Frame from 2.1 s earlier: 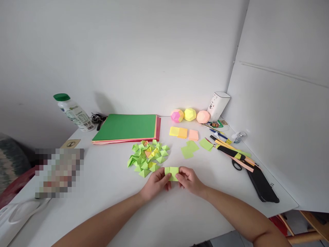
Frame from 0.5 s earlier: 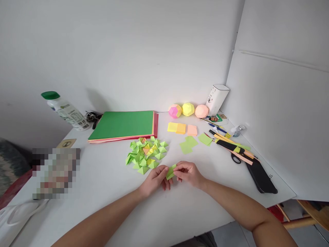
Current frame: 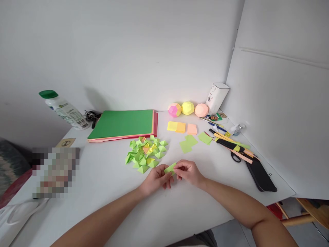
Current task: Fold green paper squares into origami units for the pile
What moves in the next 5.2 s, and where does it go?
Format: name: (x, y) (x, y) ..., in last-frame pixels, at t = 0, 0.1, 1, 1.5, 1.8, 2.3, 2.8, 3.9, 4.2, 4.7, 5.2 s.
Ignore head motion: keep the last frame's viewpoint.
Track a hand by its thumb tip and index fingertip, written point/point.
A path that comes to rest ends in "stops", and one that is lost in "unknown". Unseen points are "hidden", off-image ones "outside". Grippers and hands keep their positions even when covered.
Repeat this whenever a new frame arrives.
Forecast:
left hand: (173, 172)/(171, 174) (173, 171)/(171, 174) (172, 170)/(172, 176) (174, 173)/(172, 176) (173, 172)/(171, 176) (174, 173)/(171, 176) (173, 172)/(171, 175) (173, 174)/(172, 171) (174, 174)/(171, 172) (168, 172)/(167, 169) (169, 173)/(170, 169)
right hand: (175, 171)/(175, 172) (175, 171)/(175, 171) (174, 170)/(175, 172) (175, 170)/(174, 171) (176, 169)/(174, 169) (177, 166)/(175, 163) (174, 172)/(172, 163) (175, 171)/(172, 167) (175, 172)/(173, 169) (178, 168)/(176, 165) (177, 169)/(175, 168)

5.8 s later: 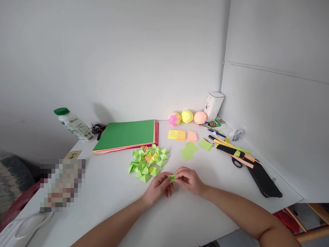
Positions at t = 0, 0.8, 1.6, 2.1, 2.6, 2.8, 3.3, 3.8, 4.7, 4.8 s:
left hand: (172, 176)/(174, 180) (175, 181)/(173, 187) (170, 178)/(167, 185) (171, 177)/(170, 178) (174, 182)/(172, 185) (171, 179)/(169, 183) (171, 177)/(168, 181) (171, 178)/(169, 181) (173, 181)/(173, 174) (174, 182)/(174, 173)
right hand: (177, 181)/(176, 181) (178, 184)/(179, 186) (177, 178)/(181, 180) (175, 188)/(174, 183) (176, 182)/(177, 184) (177, 179)/(179, 181) (177, 177)/(179, 178) (177, 178)/(178, 177) (176, 179)/(174, 170) (176, 178)/(174, 171)

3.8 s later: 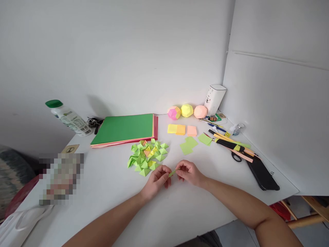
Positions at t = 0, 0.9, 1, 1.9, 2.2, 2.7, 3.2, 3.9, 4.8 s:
left hand: (170, 172)/(169, 175) (173, 175)/(173, 168) (173, 176)/(174, 167) (174, 175)/(172, 176) (174, 177)/(171, 178) (172, 175)/(169, 173) (173, 178)/(175, 166) (173, 177)/(177, 173) (174, 178)/(176, 180)
right hand: (176, 172)/(178, 171) (175, 173)/(173, 164) (176, 172)/(174, 165) (175, 177)/(180, 176) (176, 178)/(182, 177) (176, 175)/(183, 177) (176, 175)/(179, 178) (177, 173)/(178, 170) (177, 171)/(178, 172)

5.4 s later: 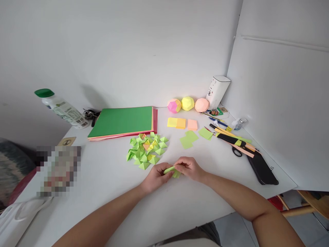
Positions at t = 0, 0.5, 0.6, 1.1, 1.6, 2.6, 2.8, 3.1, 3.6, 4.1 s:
left hand: (174, 172)/(175, 173) (174, 170)/(175, 168) (173, 169)/(174, 166) (172, 168)/(171, 167) (172, 167)/(169, 168) (173, 167)/(171, 167) (173, 168)/(170, 171) (168, 165)/(165, 168) (171, 167)/(168, 169) (175, 167)/(171, 172)

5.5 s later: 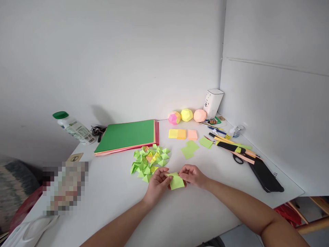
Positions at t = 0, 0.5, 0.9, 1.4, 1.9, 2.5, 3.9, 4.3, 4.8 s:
left hand: (172, 175)/(168, 171) (174, 179)/(168, 176) (174, 180)/(175, 175) (175, 182)/(176, 173) (175, 182)/(176, 173) (176, 180)/(181, 176) (176, 180)/(178, 180) (176, 180)/(178, 182) (176, 181)/(178, 182)

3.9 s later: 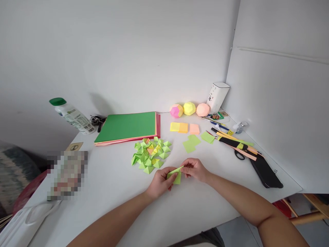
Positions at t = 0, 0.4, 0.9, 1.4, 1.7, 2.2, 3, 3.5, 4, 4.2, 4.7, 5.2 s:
light green origami paper: (175, 175) (175, 175) (176, 175) (176, 177) (176, 177) (176, 177) (176, 178) (176, 181) (176, 179) (176, 180) (176, 182) (178, 180)
left hand: (177, 173)/(179, 173) (177, 173)/(179, 175) (177, 173)/(179, 175) (179, 173)/(179, 176) (177, 172)/(176, 174) (177, 172)/(177, 176) (174, 170)/(179, 175) (177, 172)/(175, 177) (174, 172)/(171, 176) (177, 172)/(174, 176) stops
right hand: (181, 170)/(182, 169) (181, 170)/(182, 170) (183, 168)/(183, 171) (180, 172)/(179, 172) (180, 171)/(179, 172) (180, 172)/(177, 172) (180, 171)/(179, 172) (179, 174)/(177, 175) (180, 173)/(179, 176) (179, 174)/(179, 176) (180, 174)/(181, 176) (180, 174)/(182, 175)

